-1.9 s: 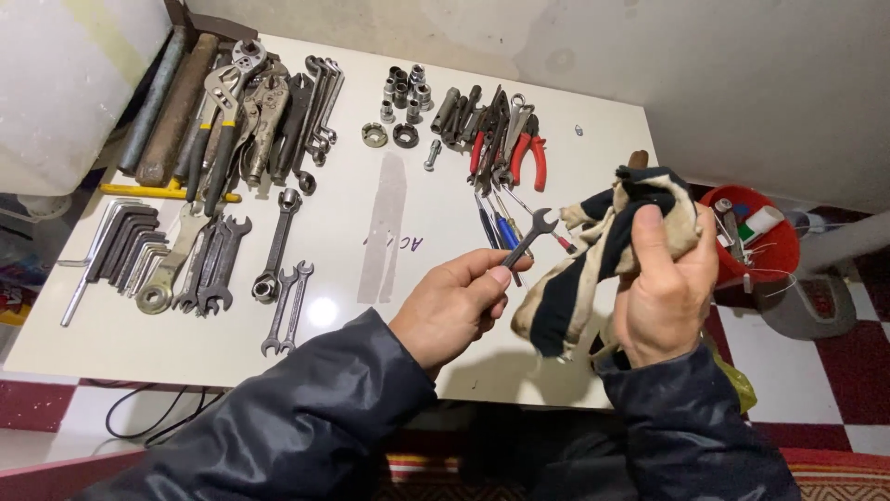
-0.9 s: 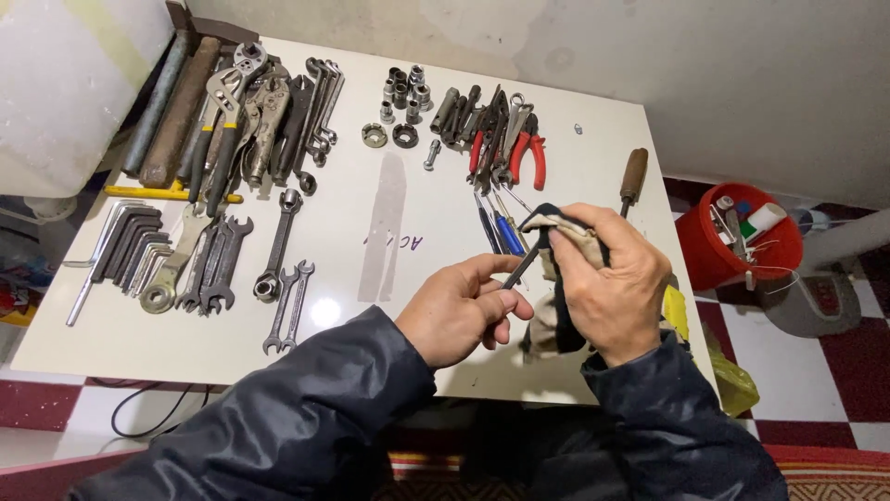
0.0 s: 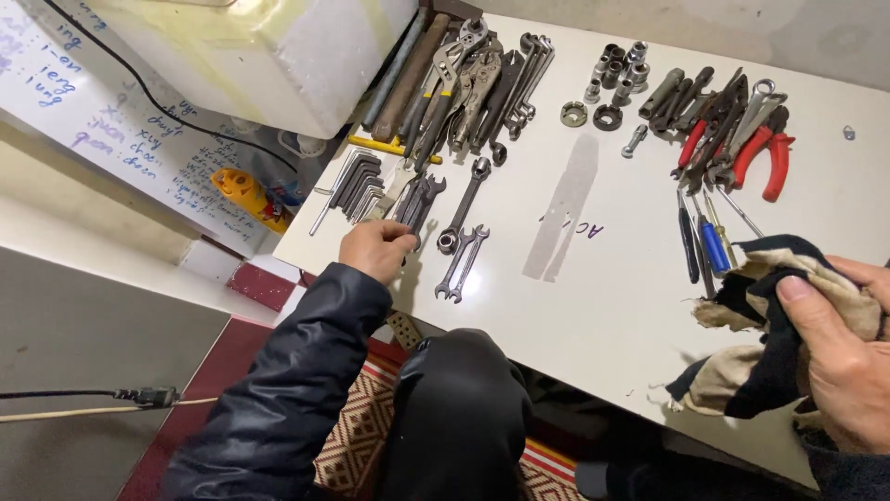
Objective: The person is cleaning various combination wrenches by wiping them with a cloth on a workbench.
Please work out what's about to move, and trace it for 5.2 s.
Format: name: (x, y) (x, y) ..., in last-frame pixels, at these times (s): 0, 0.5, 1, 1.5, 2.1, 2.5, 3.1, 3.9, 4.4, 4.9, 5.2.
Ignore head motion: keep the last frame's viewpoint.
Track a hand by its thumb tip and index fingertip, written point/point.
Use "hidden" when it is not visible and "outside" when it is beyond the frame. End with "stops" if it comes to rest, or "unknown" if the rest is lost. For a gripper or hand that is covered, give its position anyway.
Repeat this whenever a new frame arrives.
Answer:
black and beige cloth: (768, 327) (760, 329) (754, 329) (743, 330) (742, 333) (739, 337) (748, 334) (740, 339) (727, 337) (775, 342) (779, 350)
small dark open-end wrench: (416, 223) (437, 224) (425, 213) stops
double-ended ratcheting ring wrench: (464, 205) (464, 205) (464, 205) (464, 205) (475, 198) (519, 184) (535, 161) stops
pair of small open-end wrenches: (462, 264) (462, 264) (462, 264) (462, 264) (462, 264) hidden hidden (474, 258) (467, 256) (475, 250) (498, 245)
left hand: (412, 237)/(409, 234) (434, 245)/(430, 243) (457, 273)/(451, 270) (472, 241)/(441, 241) (466, 217)/(447, 218) (512, 202)/(495, 195) (518, 175)/(519, 175) (482, 274)/(462, 250) (466, 267)/(455, 259) (476, 264)/(464, 253) (497, 257)/(485, 251)
right hand: (792, 283)/(815, 260) (783, 288)/(807, 267) (771, 293)/(802, 270) (755, 293)/(774, 274) (744, 308)/(766, 288) (739, 308)/(759, 286) (741, 314)/(755, 288) (732, 315)/(750, 289) (722, 310)/(740, 287) (774, 314)/(796, 293) (766, 330)/(782, 302)

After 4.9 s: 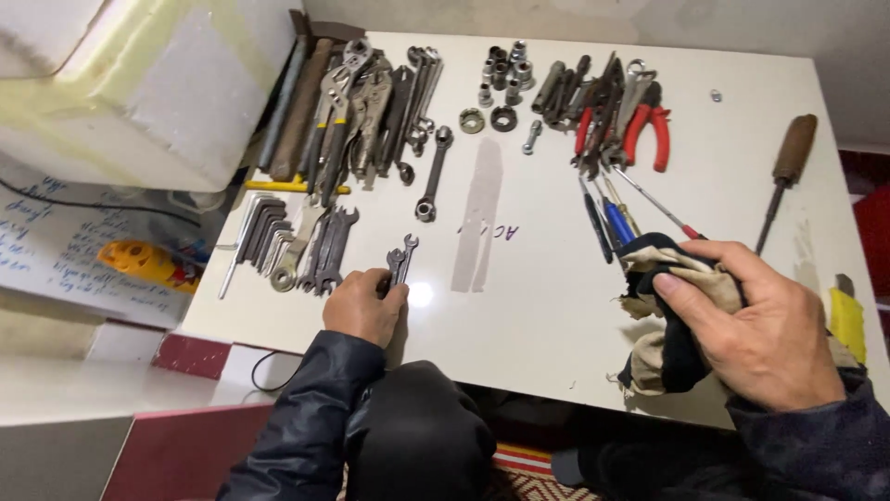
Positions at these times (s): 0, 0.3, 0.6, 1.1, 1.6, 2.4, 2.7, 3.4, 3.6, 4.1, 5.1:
black and beige cloth: (672, 309) (676, 316) (670, 325) (612, 326) (587, 326) (592, 322) (593, 322) (785, 218) (746, 215) (743, 229) (691, 183)
pair of small open-end wrenches: (396, 273) (418, 263) hidden hidden hidden hidden hidden hidden (420, 270) stops
long steel combination wrench: (629, 107) (629, 107) (629, 107) (629, 107) (629, 107) (627, 106) (633, 105) (645, 126) (681, 163) (683, 266) (653, 234)
left hand: (401, 286)/(388, 277) (419, 276)/(408, 270) (479, 247)/(454, 233) (589, 154)/(571, 163) (617, 153)/(596, 145) (598, 148)/(596, 151) (601, 148)/(601, 160) (606, 163)/(607, 182) (611, 225)/(616, 245) (653, 297)/(660, 316) (605, 288)/(619, 300)
right hand: (665, 284)/(680, 258) (660, 301)/(670, 270) (646, 320)/(658, 274) (601, 344)/(609, 301) (588, 352)/(597, 304) (590, 350)/(606, 303) (590, 350)/(603, 302) (871, 208)/(829, 209) (852, 192)/(784, 160) (812, 170)/(860, 169) (750, 129)/(741, 119)

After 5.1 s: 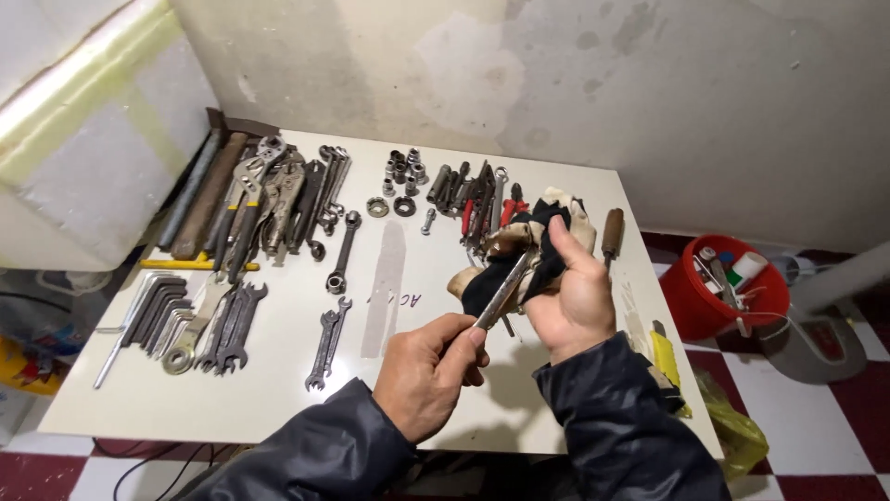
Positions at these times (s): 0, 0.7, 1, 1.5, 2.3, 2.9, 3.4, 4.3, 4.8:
black and beige cloth: (526, 253) (505, 261) (462, 293) (491, 264) (492, 280) (497, 272) (460, 297) (472, 295) (439, 328)
long steel combination wrench: (506, 289) (482, 290) (490, 257) (477, 288) (468, 297) (439, 276) (434, 257) (441, 254) (449, 244)
left hand: (476, 332)/(489, 342) (449, 329)/(463, 341) (444, 313)/(447, 332) (454, 319)/(467, 342) (445, 317)/(430, 345) (421, 305)/(439, 308) (437, 292)/(433, 293) (449, 298)/(435, 294) (449, 296)/(436, 286)
right hand: (552, 218)/(548, 212) (512, 236)/(501, 219) (452, 290)/(446, 284) (478, 257)/(459, 248) (505, 224)/(484, 232) (516, 219)/(491, 241) (446, 273)/(456, 259) (473, 278)/(475, 255) (441, 349)/(451, 262)

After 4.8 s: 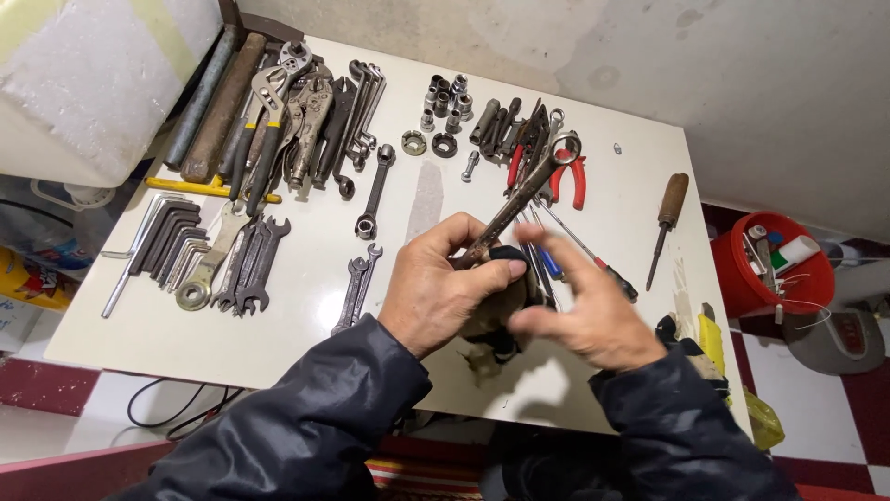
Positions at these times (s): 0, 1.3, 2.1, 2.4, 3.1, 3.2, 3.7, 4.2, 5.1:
black and beige cloth: (498, 303) (554, 290) (584, 264) (573, 308) (563, 303) (550, 317) (570, 266) (576, 267) (556, 327)
long steel combination wrench: (515, 205) (542, 278) (546, 274) (527, 284) (527, 280) (500, 280) (550, 278) (559, 287) (530, 306)
left hand: (514, 268)/(498, 254) (496, 308)/(510, 285) (516, 291)/(525, 291) (496, 294)/(504, 298) (498, 292)/(487, 310) (476, 275)/(472, 277) (525, 305)/(540, 301) (526, 310)/(541, 296) (514, 318)/(505, 312)
right hand: (503, 331)/(519, 228) (577, 210)/(550, 229) (621, 201)/(579, 242) (574, 302)/(549, 272) (581, 260)/(547, 254) (548, 291)/(535, 299) (612, 221)/(578, 230) (623, 229)/(585, 227) (551, 276)/(525, 269)

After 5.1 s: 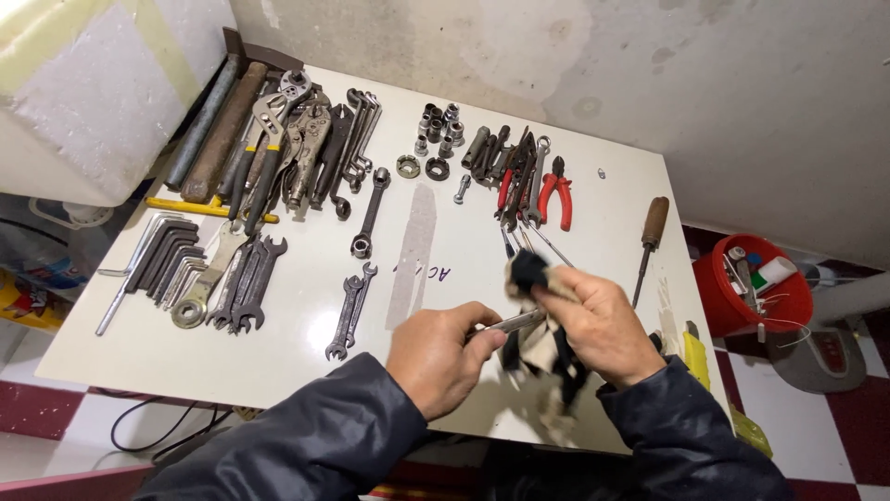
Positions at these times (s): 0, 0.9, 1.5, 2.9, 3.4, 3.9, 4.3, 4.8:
black and beige cloth: (542, 341) (533, 301) (518, 316) (541, 264) (524, 267) (495, 284) (538, 266) (527, 263)
long steel combination wrench: (517, 321) (519, 284) (529, 260) (522, 293) (510, 288) (512, 260) (515, 284) (508, 284)
left hand: (502, 333)/(494, 327) (511, 311)/(506, 320) (504, 304)/(496, 332) (507, 326)/(508, 356) (507, 312)/(499, 347) (485, 309)/(470, 329) (497, 322)/(477, 338) (493, 306)/(496, 334)
right hand: (536, 292)/(512, 286) (547, 262)/(526, 263) (510, 268)/(503, 270) (570, 238)/(573, 221) (546, 239)/(560, 234) (503, 271)/(513, 244) (562, 233)/(560, 235) (549, 232)/(540, 217)

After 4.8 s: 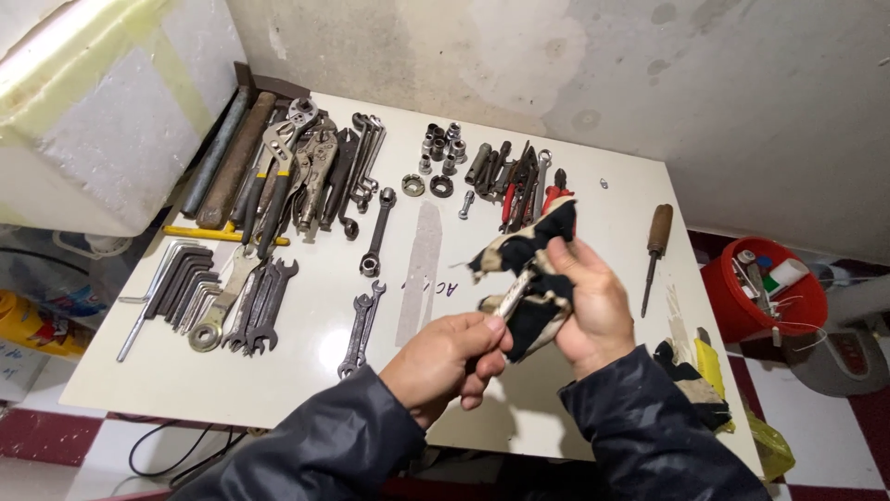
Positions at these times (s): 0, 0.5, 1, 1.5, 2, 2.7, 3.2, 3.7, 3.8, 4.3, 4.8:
black and beige cloth: (531, 276) (563, 304) (564, 310) (534, 336) (538, 341) (533, 298) (510, 313) (572, 270) (537, 282) (542, 298) (544, 299)
long steel combination wrench: (513, 296) (510, 303) (494, 293) (484, 277) (463, 250) (520, 296) (513, 279) (519, 288) (510, 296) (523, 306) (523, 311)
left hand: (499, 318)/(503, 346) (482, 325)/(479, 351) (451, 295)/(455, 314) (457, 280)/(461, 259) (491, 285)/(496, 304) (505, 309)/(508, 341) (487, 284)/(492, 326) (491, 303)/(492, 343) (505, 316)/(491, 344) (492, 337)/(480, 352) (508, 341)/(480, 354)
right hand: (551, 244)/(542, 229) (549, 259)/(549, 248) (550, 288)/(547, 261) (537, 281)/(529, 276) (521, 288)/(513, 287) (540, 253)/(539, 245) (517, 268)/(520, 244) (601, 228)/(586, 214) (538, 249)/(541, 234) (558, 247)/(559, 256) (563, 244)/(560, 256)

